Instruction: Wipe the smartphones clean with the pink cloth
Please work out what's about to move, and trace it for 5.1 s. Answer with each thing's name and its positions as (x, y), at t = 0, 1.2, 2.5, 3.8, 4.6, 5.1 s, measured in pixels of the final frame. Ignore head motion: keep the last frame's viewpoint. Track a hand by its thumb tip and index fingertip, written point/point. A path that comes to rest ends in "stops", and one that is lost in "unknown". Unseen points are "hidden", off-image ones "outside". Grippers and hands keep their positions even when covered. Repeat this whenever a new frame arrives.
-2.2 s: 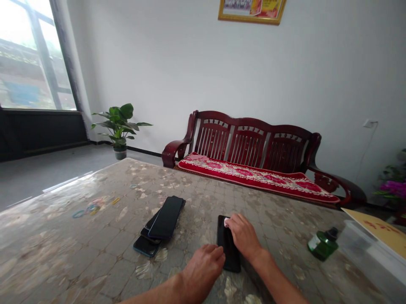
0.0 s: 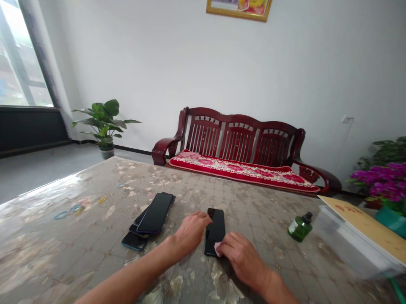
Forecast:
dark blue smartphone: (215, 231) (219, 226) (219, 220) (214, 222) (222, 212) (226, 210)
small pink cloth: (218, 248) (231, 230) (218, 218) (231, 211) (235, 206) (242, 204)
left hand: (203, 227)/(212, 226) (209, 238)/(212, 218) (208, 228)/(207, 228) (206, 229)/(211, 226) (220, 212)/(221, 212) (223, 209)/(224, 202)
right hand: (222, 252)/(220, 256) (236, 232)/(231, 235) (222, 223)/(217, 220) (233, 216)/(228, 214) (241, 214)/(235, 207) (247, 209)/(240, 205)

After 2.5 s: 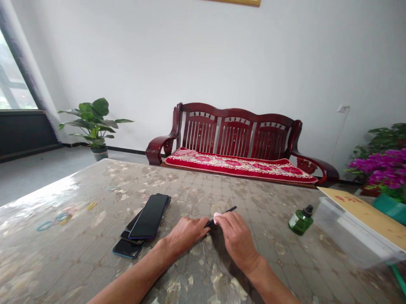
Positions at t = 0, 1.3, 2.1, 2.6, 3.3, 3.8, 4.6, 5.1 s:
dark blue smartphone: (218, 219) (213, 221) (220, 211) (223, 208) (211, 221) (212, 222) (221, 219) (214, 217)
small pink cloth: (216, 217) (229, 209) (233, 205) (240, 202) (228, 210) (229, 211) (239, 209) (237, 208)
left hand: (206, 228)/(205, 228) (205, 229)/(210, 226) (218, 212)/(219, 211) (221, 208)/(221, 201) (199, 226)/(200, 223) (202, 225)/(203, 224) (211, 219)/(211, 220) (203, 217)/(202, 218)
right hand: (220, 222)/(215, 219) (232, 214)/(227, 212) (239, 213)/(233, 206) (246, 207)/(238, 203) (232, 212)/(226, 213) (231, 213)/(226, 214) (243, 207)/(238, 210) (242, 213)/(235, 207)

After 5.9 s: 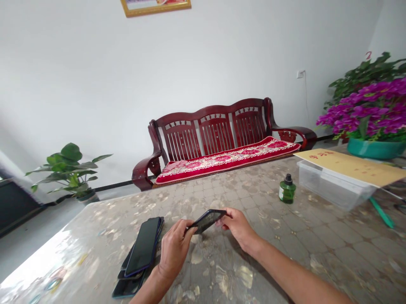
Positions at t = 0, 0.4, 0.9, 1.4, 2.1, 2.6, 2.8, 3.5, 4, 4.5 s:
dark blue smartphone: (206, 221) (211, 217) (208, 231) (215, 233) (222, 237) (217, 243) (215, 247) (219, 246) stops
small pink cloth: (221, 222) (217, 229) (228, 205) (226, 216) (229, 224) (227, 241) (223, 233) (218, 220) (217, 229) (217, 229)
left hand: (194, 226)/(193, 227) (198, 220)/(197, 222) (198, 224)/(202, 227) (210, 223)/(212, 219) (208, 220)/(211, 214) (206, 243)/(211, 221) (211, 251)/(217, 237) (227, 282)/(225, 256) (231, 281)/(226, 253) (231, 279)/(227, 253)
right hand: (219, 219)/(215, 217) (216, 222)/(215, 222) (231, 204)/(227, 203) (227, 214)/(224, 215) (231, 221)/(228, 224) (227, 238)/(226, 241) (225, 229)/(223, 232) (221, 221)/(218, 227) (220, 228)/(217, 235) (221, 228)/(218, 236)

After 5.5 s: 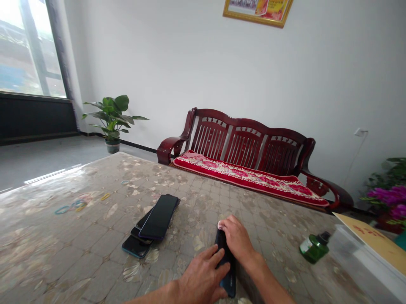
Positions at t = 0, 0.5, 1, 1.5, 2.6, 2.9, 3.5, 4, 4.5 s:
dark blue smartphone: (226, 258) (224, 258) (224, 256) (223, 252) (224, 250) (223, 249) (223, 246) stops
small pink cloth: (221, 225) (218, 245) (218, 244) (223, 236) (231, 231) (226, 249) (224, 240) (222, 233) (219, 226)
left hand: (230, 299)/(230, 270) (229, 298)/(230, 271) (226, 291)/(223, 279) (225, 284)/(223, 273) (224, 284)/(224, 274) (224, 282)/(223, 273) (219, 273)/(220, 273) (217, 269)/(221, 269) (219, 272)/(219, 271)
right hand: (224, 225)/(218, 229) (224, 247)/(216, 252) (223, 244)/(217, 250) (228, 236)/(222, 242) (235, 233)/(229, 237) (233, 250)/(226, 256) (230, 241)/(224, 246) (228, 235)/(221, 240) (223, 228)/(218, 231)

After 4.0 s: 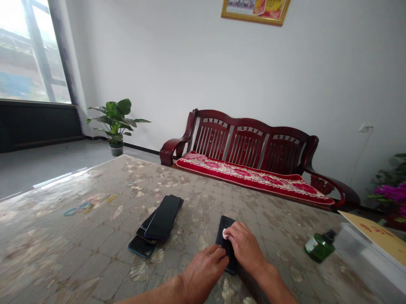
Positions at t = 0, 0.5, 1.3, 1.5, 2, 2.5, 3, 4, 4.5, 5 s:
small pink cloth: (226, 233) (223, 225) (218, 239) (221, 234) (230, 244) (231, 248) (230, 244) (230, 234) (235, 243) (243, 245)
left hand: (222, 268)/(225, 269) (224, 271)/(224, 270) (223, 271)/(224, 271) (224, 271)/(224, 272) (224, 269)/(224, 270) (223, 269)/(223, 268) (223, 269)/(223, 268) (224, 266)/(223, 269) (226, 264)/(226, 268) (218, 242)/(233, 234)
right hand: (232, 234)/(225, 239) (227, 227)/(222, 231) (223, 238)/(218, 246) (227, 234)/(221, 240) (235, 244)/(229, 252) (237, 248)/(231, 255) (236, 245)/(229, 251) (235, 235)/(229, 240) (242, 246)/(234, 251) (246, 244)/(240, 249)

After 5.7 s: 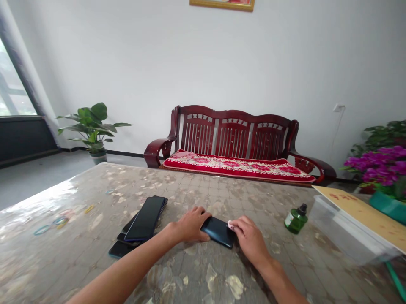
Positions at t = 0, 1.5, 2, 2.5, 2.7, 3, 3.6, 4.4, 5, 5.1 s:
dark blue smartphone: (218, 231) (214, 229) (218, 222) (214, 223) (213, 224) (213, 224) (218, 229) stops
small pink cloth: (231, 225) (224, 230) (236, 214) (217, 218) (231, 213) (221, 217) (240, 223) (234, 228) (233, 226) (235, 236)
left hand: (208, 240)/(212, 217) (202, 244)/(209, 227) (203, 228)/(205, 227) (203, 225)/(202, 227) (203, 226)/(203, 226) (203, 226)/(203, 228) (207, 244)/(207, 237) (205, 247)/(205, 224) stops
right hand: (233, 224)/(228, 227) (228, 231)/(223, 236) (239, 217)/(235, 215) (221, 222)/(215, 221) (234, 217)/(228, 217) (225, 221)/(220, 222) (238, 220)/(236, 224) (238, 229)/(233, 233) (236, 228)/(232, 233) (238, 236)/(235, 242)

